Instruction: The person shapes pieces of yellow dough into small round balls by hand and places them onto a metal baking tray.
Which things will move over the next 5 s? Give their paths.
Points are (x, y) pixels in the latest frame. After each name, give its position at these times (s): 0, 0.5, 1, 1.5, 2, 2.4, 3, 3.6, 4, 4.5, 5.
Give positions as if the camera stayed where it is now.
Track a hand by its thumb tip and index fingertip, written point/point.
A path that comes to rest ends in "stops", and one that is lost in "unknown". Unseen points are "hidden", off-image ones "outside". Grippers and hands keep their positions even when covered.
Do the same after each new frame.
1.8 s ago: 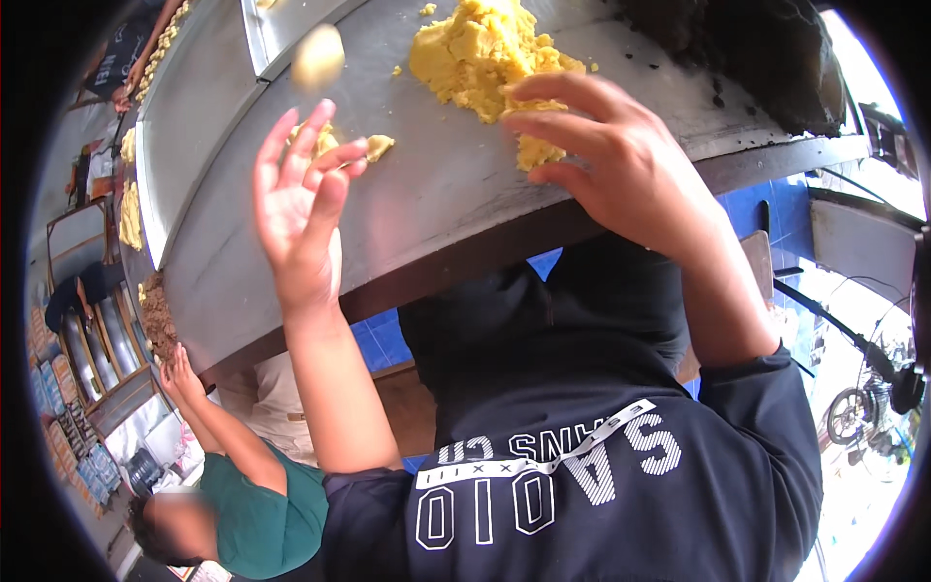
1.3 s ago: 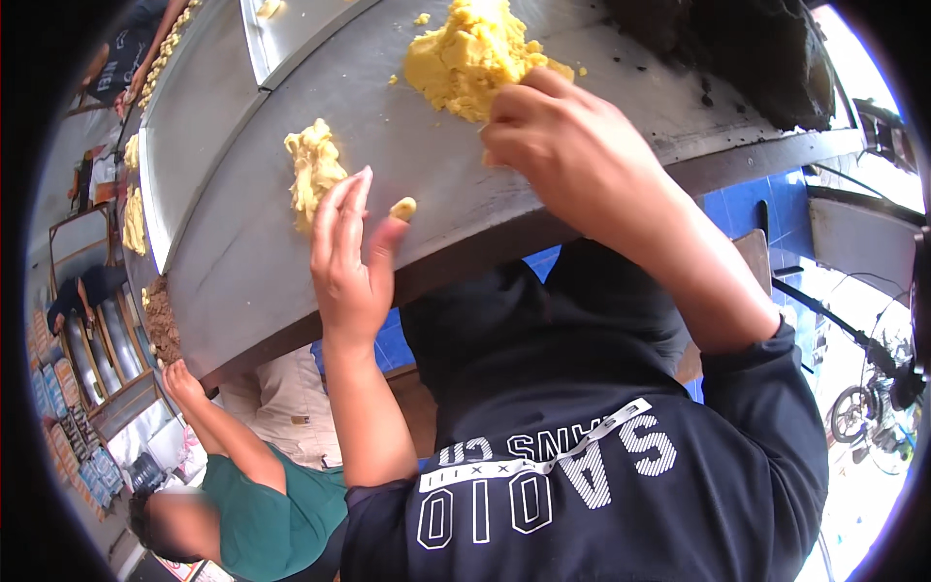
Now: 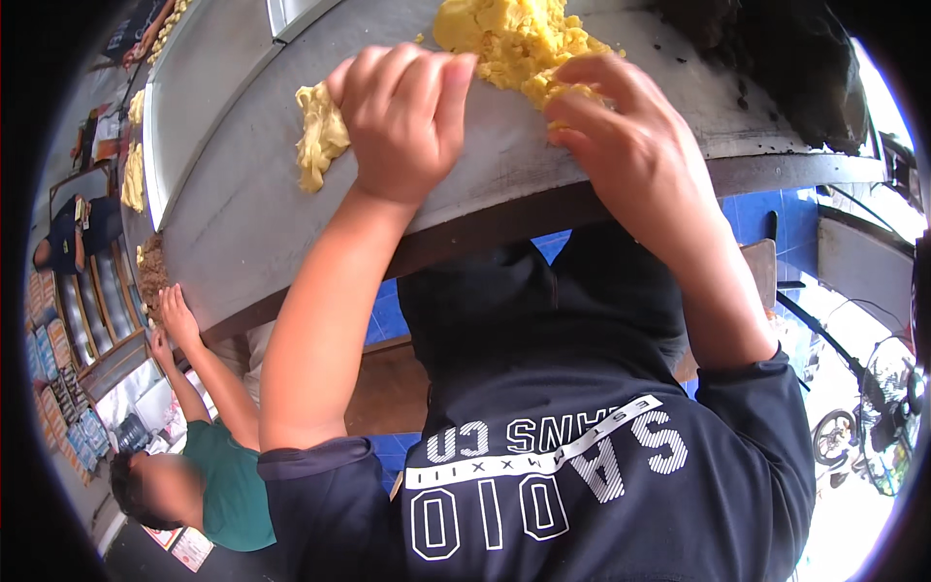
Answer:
small pale dough piece: (405, 186) (407, 190) (410, 193) (408, 174) (420, 170) (443, 190) (451, 219) (433, 178) (443, 188) (469, 224) (411, 189)
pinch of crumbly yellow filling: (559, 128) (552, 133) (545, 137) (563, 137) (439, 170) (452, 184) hidden hidden hidden hidden hidden
left hand: (486, 72)/(458, 83) (490, 112)/(477, 127) (395, 180)/(384, 171) (388, 172)/(378, 150) (448, 162)/(437, 139) (506, 208)/(470, 173) (527, 236)/(466, 188) (403, 155)/(443, 162) (509, 205)/(466, 169) (534, 254)/(482, 212) (461, 191)/(437, 190)
right hand: (558, 144)/(567, 123) (539, 139)/(562, 133) (555, 147)/(557, 127) (596, 150)/(584, 134) (475, 193)/(456, 175) (495, 233)/(484, 211) (480, 197)/(429, 152) (568, 159)/(542, 131) (520, 164)/(508, 145) (481, 204)/(476, 153) (554, 110)/(544, 73)

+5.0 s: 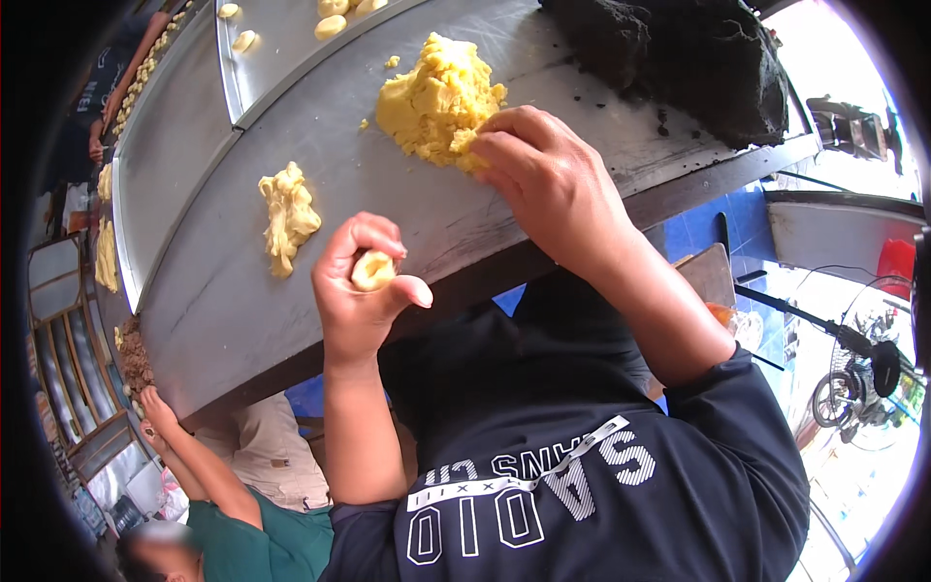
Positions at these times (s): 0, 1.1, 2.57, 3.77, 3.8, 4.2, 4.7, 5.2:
small pale dough piece: (374, 271) (399, 243) (399, 273) (393, 284) (387, 282) hidden hidden hidden
stretchy pale yellow dough lump: (288, 214) (288, 214) (288, 214) (288, 214) (288, 214) (288, 214) (290, 219) (259, 233)
clump of crumbly yellow filling: (470, 150) (550, 163) (490, 228) (489, 198) (489, 198) (572, 169) (509, 192) (504, 190)
left hand: (417, 269)/(397, 267) (409, 245)/(390, 194) (401, 274)/(389, 263) (397, 267)/(386, 258) (398, 282)/(386, 267) (266, 192)/(258, 180) (277, 181)/(272, 178) (205, 234)/(203, 226)
right hand: (491, 176)/(479, 144) (582, 187)/(554, 179) (525, 241)/(495, 225) (510, 223)/(493, 213) (507, 225)/(493, 214) (597, 182)/(578, 164) (526, 201)/(500, 183) (519, 199)/(502, 178)

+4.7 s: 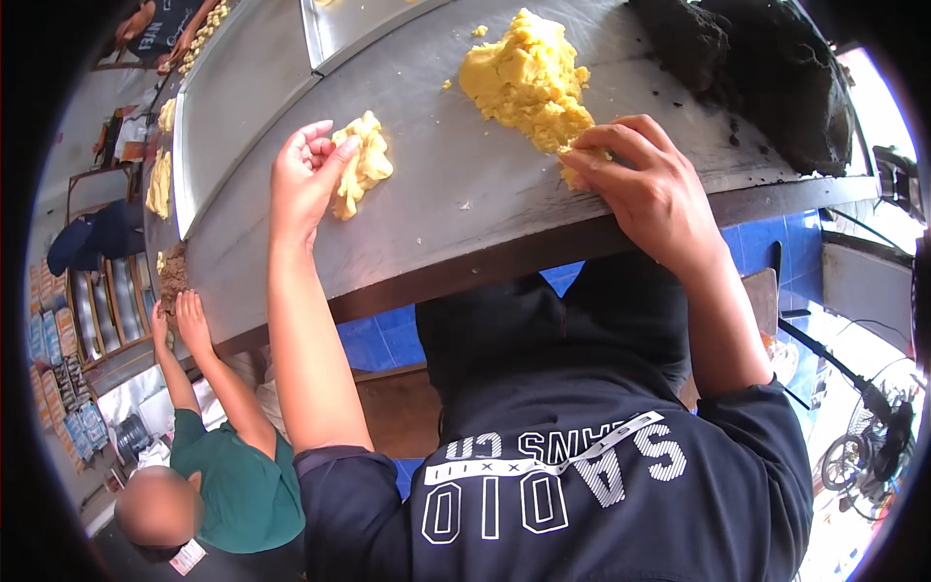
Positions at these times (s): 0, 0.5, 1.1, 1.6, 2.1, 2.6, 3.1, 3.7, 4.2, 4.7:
stretchy pale yellow dough lump: (361, 163) (324, 177) (328, 191) (315, 196) (330, 205) (331, 206) (303, 232) (319, 230) (344, 242) (322, 229)
left hand: (349, 131)/(343, 128) (268, 173)/(267, 166) (321, 168)/(309, 143) (306, 164)/(308, 149) (356, 162)/(374, 152) (357, 157)/(383, 159) (343, 208)/(329, 160) (345, 208)/(358, 195) (368, 207)/(374, 200) (327, 189)/(319, 179)
right hand: (592, 184)/(570, 161) (587, 180)/(573, 156) (586, 188)/(576, 156) (412, 182)/(377, 140) (383, 171)/(353, 152) (377, 170)/(350, 148) (400, 143)/(391, 125) (376, 182)/(348, 166) (370, 153)/(359, 136) (378, 212)/(342, 180)

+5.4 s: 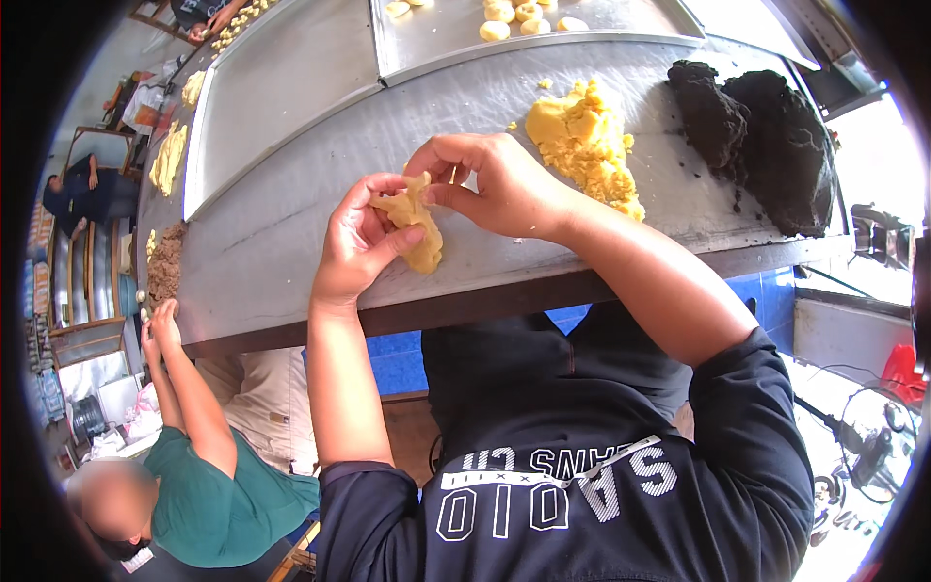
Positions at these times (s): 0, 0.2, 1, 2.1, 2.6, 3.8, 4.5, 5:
stretchy pale yellow dough lump: (415, 227) (412, 227) (416, 232) (422, 239) (419, 237) (394, 229) (420, 245) (419, 230)
left hand: (420, 226)/(407, 191) (397, 202)/(397, 181) (404, 197)/(414, 189) (418, 204)/(434, 198) (413, 199)/(409, 185) (395, 223)/(371, 200) (410, 215)/(428, 212) (421, 228)/(409, 209)
right hand: (429, 199)/(410, 180) (430, 172)/(418, 158) (431, 199)/(414, 180) (442, 149)/(444, 131) (438, 215)/(409, 200) (420, 231)/(396, 210) (431, 239)/(405, 216) (437, 172)/(428, 151)

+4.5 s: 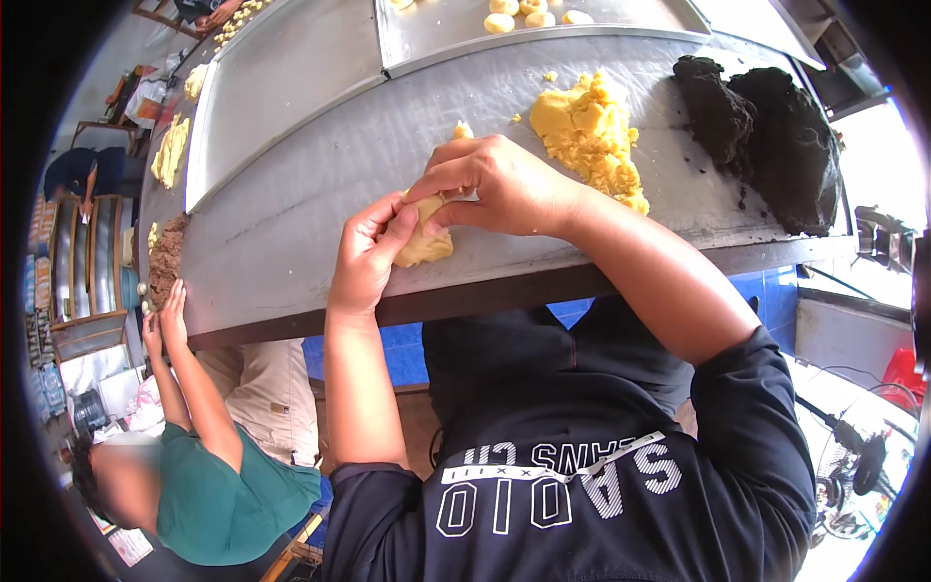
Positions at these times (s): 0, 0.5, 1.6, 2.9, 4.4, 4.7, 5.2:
stretchy pale yellow dough lump: (423, 236) (422, 221) (419, 239) (423, 213) (420, 219) (422, 224) (417, 233)
left hand: (413, 205)/(432, 203) (424, 219)/(412, 200) (406, 206)/(431, 201) (407, 207)/(418, 186) (398, 202)/(408, 191) (399, 202)/(430, 195) (400, 215)/(421, 220)
right hand: (435, 230)/(409, 206) (441, 163)/(432, 142) (429, 224)/(406, 198) (435, 216)/(400, 189) (437, 209)/(400, 189) (431, 215)/(401, 195) (435, 155)/(434, 129)

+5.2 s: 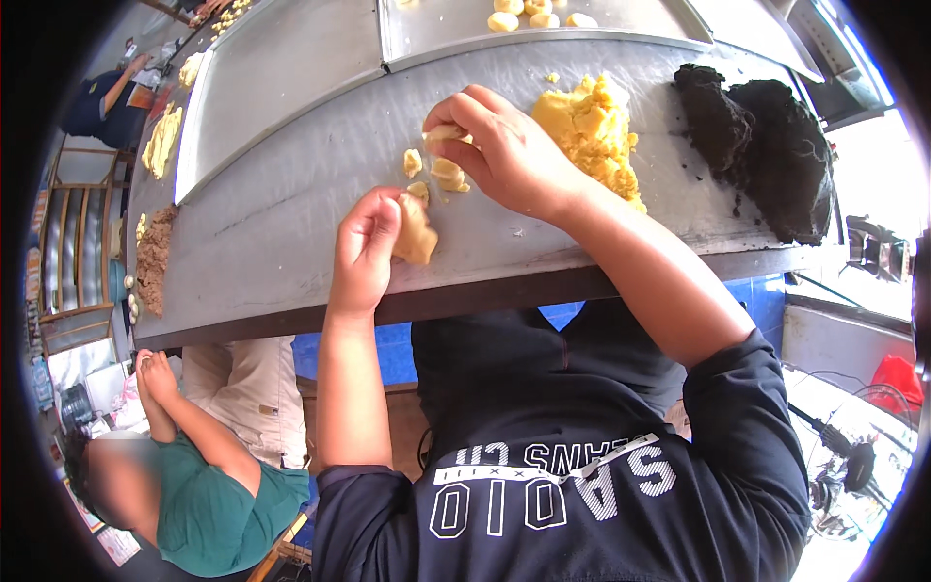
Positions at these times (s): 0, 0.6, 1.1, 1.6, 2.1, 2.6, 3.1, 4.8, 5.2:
stretchy pale yellow dough lump: (413, 231) (417, 220) (418, 230) (419, 222) (414, 211) (394, 189) (391, 199) (409, 238) (408, 207)
left hand: (396, 212)/(417, 218) (394, 203)/(373, 195) (388, 202)/(424, 197) (395, 199)/(427, 194) (403, 202)/(401, 186) (376, 186)/(366, 169) (382, 196)/(376, 169) (396, 204)/(418, 198) (404, 200)/(395, 183)
right hand: (434, 151)/(434, 126) (421, 213)/(401, 193) (429, 225)/(404, 196) (413, 223)/(404, 193) (443, 156)/(435, 126) (427, 184)/(406, 157) (424, 201)/(396, 154) (434, 154)/(431, 127) (429, 206)/(406, 172)

